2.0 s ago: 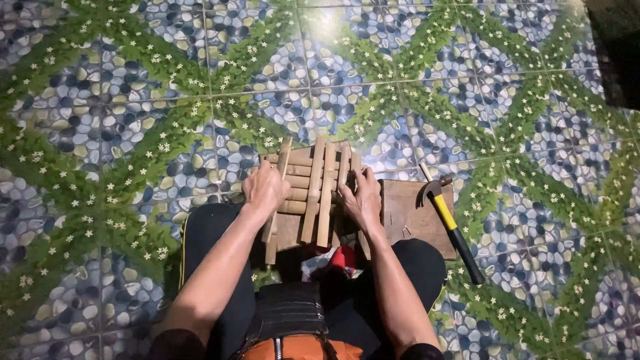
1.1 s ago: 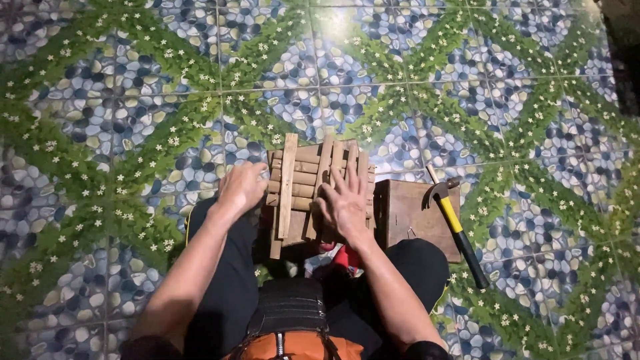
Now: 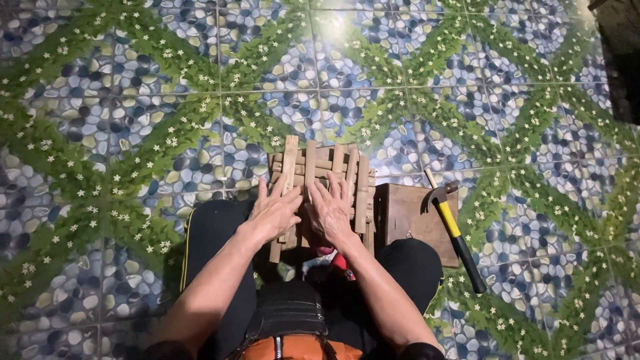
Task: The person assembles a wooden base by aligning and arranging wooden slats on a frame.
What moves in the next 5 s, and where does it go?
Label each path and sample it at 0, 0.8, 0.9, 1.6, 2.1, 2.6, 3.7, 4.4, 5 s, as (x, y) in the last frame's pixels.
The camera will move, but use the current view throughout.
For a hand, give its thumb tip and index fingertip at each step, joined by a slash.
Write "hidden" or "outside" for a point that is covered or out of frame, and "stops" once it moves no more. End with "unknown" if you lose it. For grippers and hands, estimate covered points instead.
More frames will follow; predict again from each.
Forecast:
split bamboo slat: (334, 195) (334, 195) (334, 195) (334, 195) (334, 195) (334, 195) (317, 197) stops
left hand: (299, 220)/(300, 197) (292, 210)/(294, 184) (291, 209)/(291, 181) (290, 214)/(294, 185) (289, 214)/(294, 185) (288, 211)/(295, 185) (291, 211)/(296, 186) (292, 212)/(296, 187) (288, 197)/(294, 176)
right hand: (306, 205)/(309, 183) (306, 215)/(304, 189) (307, 221)/(308, 191) (298, 212)/(302, 189) (297, 209)/(302, 187) (315, 197)/(324, 178) (316, 201)/(314, 187) (312, 199)/(311, 193) (337, 189)/(343, 169)

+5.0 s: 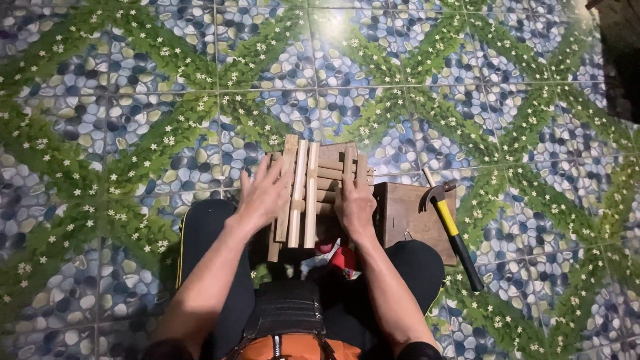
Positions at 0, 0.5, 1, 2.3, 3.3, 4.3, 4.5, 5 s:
narrow bamboo slat: (347, 196) (338, 197) (320, 201) (321, 198) (321, 198) (325, 198) (331, 199) (332, 200)
short bamboo slat: (361, 193) (361, 193) (361, 193) (355, 186) (344, 191) (349, 192) (354, 194) (356, 194)
left hand: (286, 196)/(292, 174) (262, 192)/(260, 169) stops
right hand: (335, 187)/(341, 167) (335, 191)/(337, 182) (324, 193)/(324, 179) (340, 195)/(350, 186) (341, 194)/(339, 184) (323, 203)/(322, 187) (329, 203)/(328, 187) (347, 207)/(335, 188)

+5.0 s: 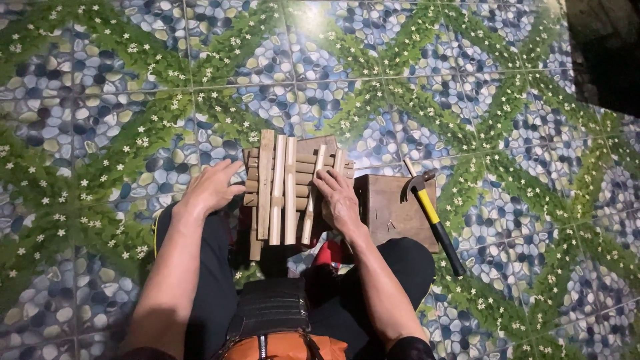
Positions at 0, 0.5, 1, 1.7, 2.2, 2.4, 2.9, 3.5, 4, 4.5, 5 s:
split bamboo slat: (278, 190) (278, 190) (278, 190) (278, 190) (278, 190) (278, 190) (278, 190) (278, 190) (278, 190) (278, 190) (300, 186)
split bamboo slat: (290, 190) (290, 190) (290, 190) (290, 190) (290, 190) (290, 190) (290, 190) (307, 189) (314, 188) stops
right hand: (328, 200)/(315, 182) (309, 201)/(310, 182) (317, 202)/(317, 181) (334, 193)/(335, 177) (318, 203)/(318, 180) (320, 202)/(323, 180) (293, 206)/(293, 185) (302, 209)/(302, 189) (305, 204)/(309, 188) (273, 219)/(268, 197) (293, 212)/(294, 194)

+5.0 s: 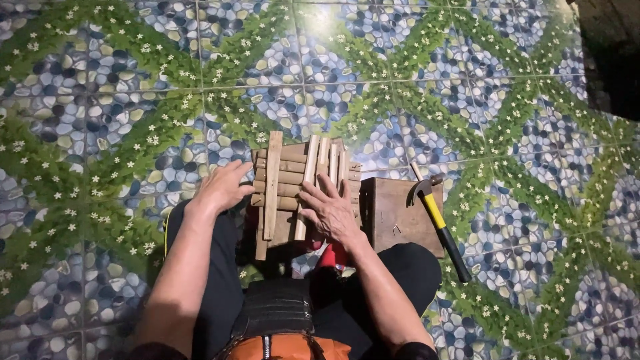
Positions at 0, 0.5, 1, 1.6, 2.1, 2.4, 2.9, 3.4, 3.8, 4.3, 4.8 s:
wide flat bamboo slat: (272, 185) (272, 185) (286, 182) stops
right hand: (299, 213)/(301, 195) (269, 229)/(263, 204) (282, 225)/(281, 200) (286, 222)/(284, 199) (279, 223)/(280, 197) (281, 215)/(287, 192) (290, 210)/(294, 190) (289, 211)/(293, 190) (297, 202)/(306, 182) (301, 205)/(304, 188) (328, 202)/(325, 184)

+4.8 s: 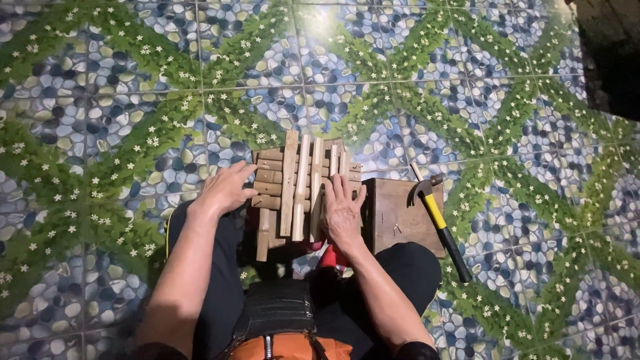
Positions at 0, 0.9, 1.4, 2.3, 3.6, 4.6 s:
left hand: (255, 192)/(255, 166) (256, 192)/(253, 167) (256, 192)/(254, 166) (256, 192)/(255, 167) (322, 230)/(330, 195) (312, 230)/(324, 197)
right hand: (329, 202)/(326, 185) (332, 200)/(325, 180) (333, 194)/(329, 186) (336, 189)/(334, 184) (337, 189)/(341, 185) (337, 187)/(338, 180)

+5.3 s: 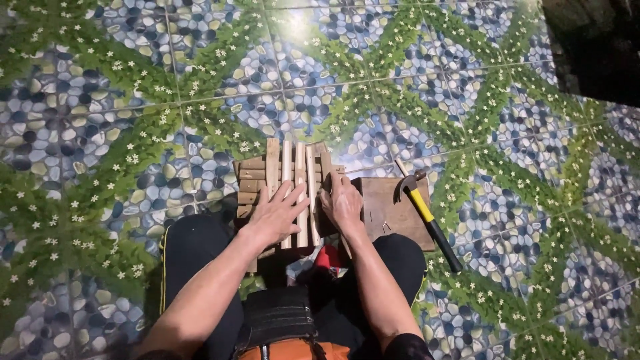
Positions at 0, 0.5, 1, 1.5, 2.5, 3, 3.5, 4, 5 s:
left hand: (298, 231)/(309, 200) (298, 231)/(308, 201) (299, 229)/(304, 196) (298, 230)/(302, 197) (298, 228)/(300, 194) (298, 227)/(300, 194) (297, 222)/(299, 190) (287, 215)/(296, 193) (298, 226)/(305, 193)
right hand: (324, 193)/(332, 174) (319, 191)/(330, 180) (311, 200)/(311, 190) (311, 204)/(309, 187) (326, 196)/(331, 192) (311, 200)/(308, 187) (305, 199)/(306, 192) (303, 206)/(306, 199) (323, 198)/(325, 182)

